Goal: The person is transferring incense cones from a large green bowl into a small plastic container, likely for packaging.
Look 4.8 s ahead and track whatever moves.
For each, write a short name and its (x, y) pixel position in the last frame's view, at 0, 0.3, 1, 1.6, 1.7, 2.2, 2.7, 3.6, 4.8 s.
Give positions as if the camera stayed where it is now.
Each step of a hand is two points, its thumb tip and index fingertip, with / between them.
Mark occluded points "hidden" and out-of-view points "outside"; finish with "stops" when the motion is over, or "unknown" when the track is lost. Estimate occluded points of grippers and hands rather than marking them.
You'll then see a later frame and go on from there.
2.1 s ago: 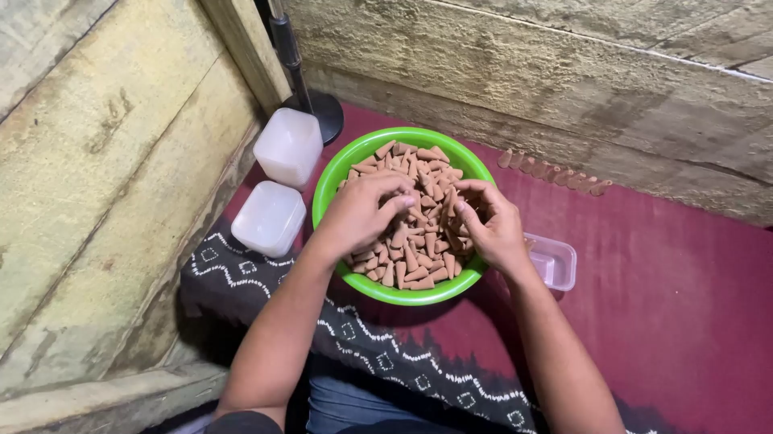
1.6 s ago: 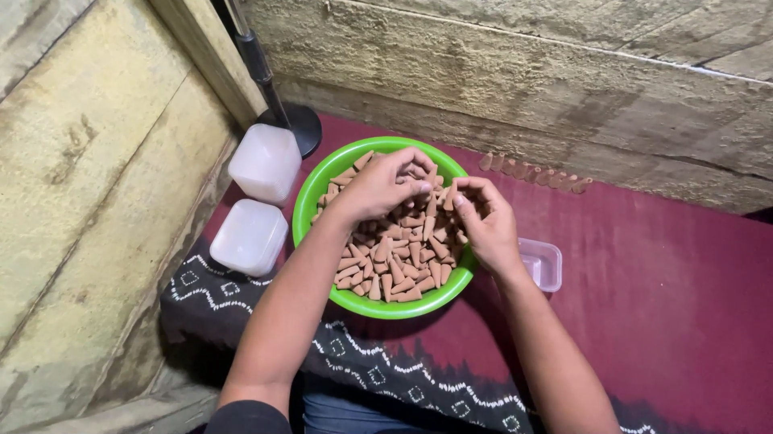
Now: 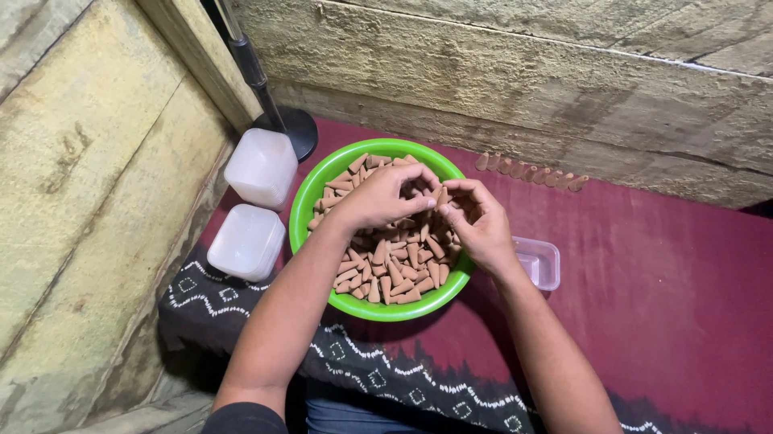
brown incense cone: (443, 199) (500, 204) (557, 251) (541, 250) (538, 250) hidden hidden hidden hidden
left hand: (435, 202)/(438, 187) (438, 191)/(438, 179) (539, 241)/(536, 236) (530, 250)/(527, 241) (528, 250)/(527, 240) (527, 237)/(527, 239) (528, 235)/(536, 235) (534, 243)/(541, 238) (537, 240)/(536, 242)
right hand: (442, 205)/(448, 180) (503, 206)/(504, 187) (564, 252)/(562, 245) (544, 260)/(542, 253) (542, 262)/(541, 253) (538, 261)/(539, 254) (538, 260)/(537, 253) (541, 259)/(541, 251) (544, 259)/(547, 253)

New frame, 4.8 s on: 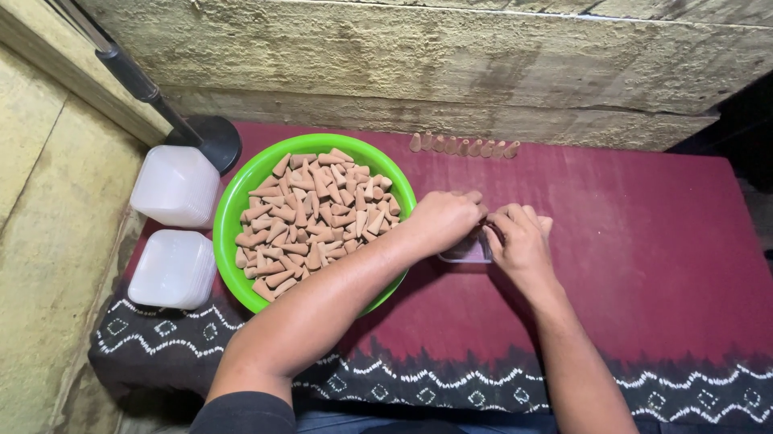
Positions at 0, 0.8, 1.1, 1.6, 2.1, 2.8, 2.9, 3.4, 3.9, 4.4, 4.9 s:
left hand: (474, 215)/(474, 218) (461, 219)/(458, 212) (461, 216)/(458, 212) (464, 220)/(459, 212) (461, 216)/(459, 213) (467, 191)/(451, 198) (455, 186)/(434, 201) (257, 255)/(260, 234) (215, 263)/(213, 227) (207, 266)/(208, 226) (222, 256)/(216, 227)
right hand: (486, 232)/(487, 226) (479, 231)/(478, 225) (479, 229)/(478, 225) (480, 230)/(479, 223) (482, 229)/(482, 221) (512, 215)/(517, 241) (534, 211)/(517, 222) (355, 222)/(347, 180) (294, 273)/(284, 235) (279, 273)/(266, 257) (293, 215)/(283, 197)

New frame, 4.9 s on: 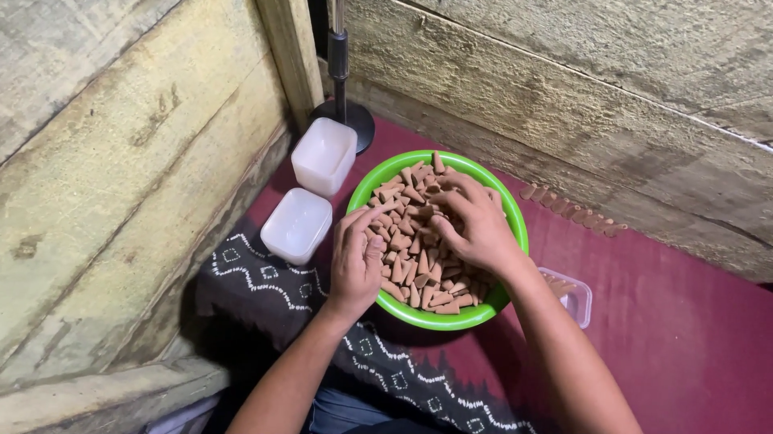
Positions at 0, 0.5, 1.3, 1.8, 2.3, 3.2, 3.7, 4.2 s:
left hand: (375, 234)/(379, 208) (372, 234)/(378, 208) (369, 234)/(379, 210) (371, 234)/(385, 210) (430, 317)/(452, 278) (502, 268)/(507, 239) (453, 283)/(468, 274) (454, 228)/(455, 194)
right hand: (433, 220)/(429, 201) (371, 229)/(378, 216) (463, 231)/(463, 197) (391, 271)/(391, 220) (493, 273)/(479, 268) (503, 287)/(487, 289) stops

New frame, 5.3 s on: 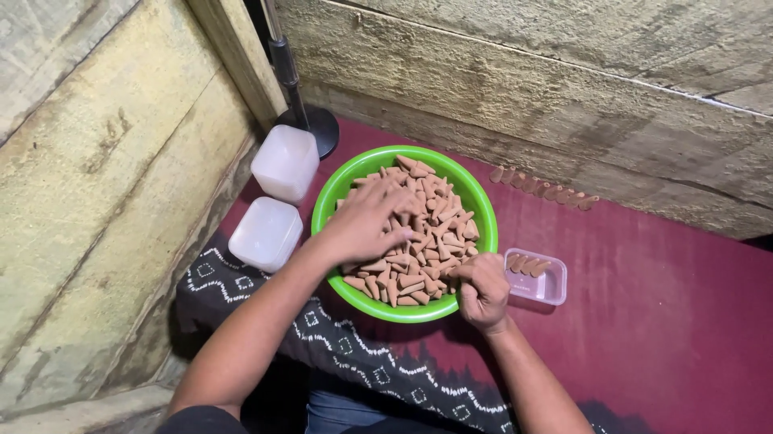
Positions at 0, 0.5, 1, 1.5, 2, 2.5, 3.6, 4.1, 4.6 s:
left hand: (416, 238)/(413, 195) (392, 182)/(384, 194) (394, 182)/(389, 176) (368, 194)/(355, 167) (361, 192)/(351, 169) (366, 193)/(365, 181) (362, 192)/(359, 175) (364, 191)/(361, 178) (364, 192)/(362, 181)
right hand: (464, 274)/(449, 276) (465, 275)/(449, 277) (464, 274)/(449, 276) (428, 273)/(441, 220) (382, 262)/(376, 215) (371, 283)/(361, 252) (389, 186)/(389, 177) (391, 195)/(396, 192) (394, 199)/(395, 192)

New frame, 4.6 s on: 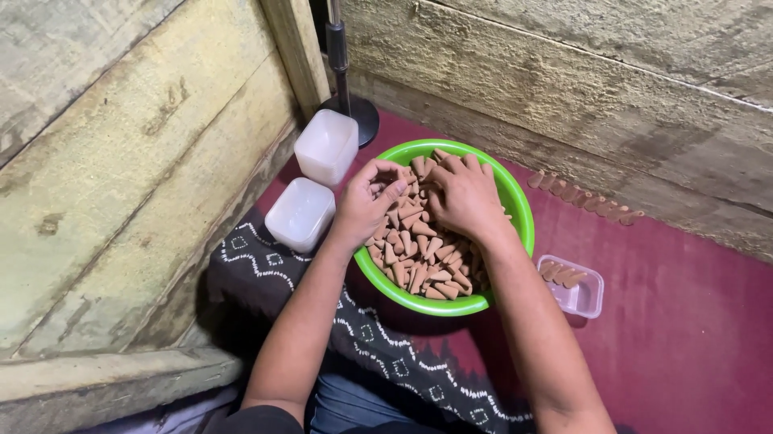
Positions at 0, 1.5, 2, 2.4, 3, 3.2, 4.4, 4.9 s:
brown incense cone: (405, 177) (411, 185) (411, 186) (410, 185) (396, 176) (397, 177) (382, 170) (371, 167)
left hand: (404, 180)/(402, 169) (407, 183)/(412, 168) (409, 184)/(414, 167) (406, 184)/(411, 168) (396, 179)/(394, 167) (398, 181)/(396, 169) (382, 172)/(379, 159) (367, 166)/(367, 156)
right hand: (432, 191)/(432, 184) (427, 187)/(430, 167) (424, 186)/(427, 165) (427, 185)/(433, 163) (458, 211)/(454, 199) (464, 236)/(453, 225) (428, 209)/(429, 202) (389, 212)/(388, 198)

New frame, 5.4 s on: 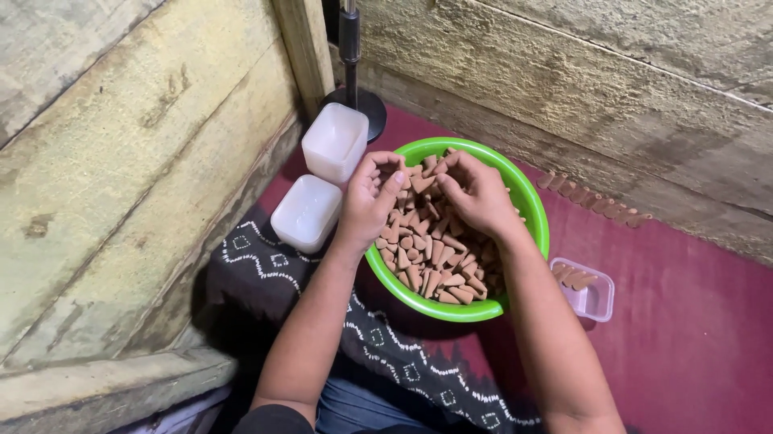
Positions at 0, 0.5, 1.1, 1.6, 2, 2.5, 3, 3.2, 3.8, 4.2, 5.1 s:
brown incense cone: (403, 171) (424, 185) (419, 182) (415, 175) (415, 176) (415, 174) (432, 195) (436, 202) (437, 205) (436, 206) (501, 297)
brown incense cone: hidden hidden hidden hidden hidden hidden (446, 204) (447, 203) (444, 203) (443, 203) (573, 337)
left hand: (399, 171)/(399, 157) (423, 183)/(426, 168) (415, 177)/(421, 164) (411, 177)/(412, 162) (413, 178)/(414, 163) (412, 177)/(414, 162) (429, 193)/(433, 176) (435, 195)/(437, 179) (439, 198)/(443, 183) (439, 201)/(444, 185) (504, 303)/(509, 283)
right hand: (441, 178)/(436, 170) (439, 173)/(442, 154) (437, 182)/(439, 164) (451, 273)/(476, 212) (428, 240)/(428, 190) (434, 283)/(430, 273) (455, 207)/(451, 191) (455, 208)/(453, 191) (450, 209)/(447, 193) (450, 209)/(447, 192) (573, 344)/(569, 333)

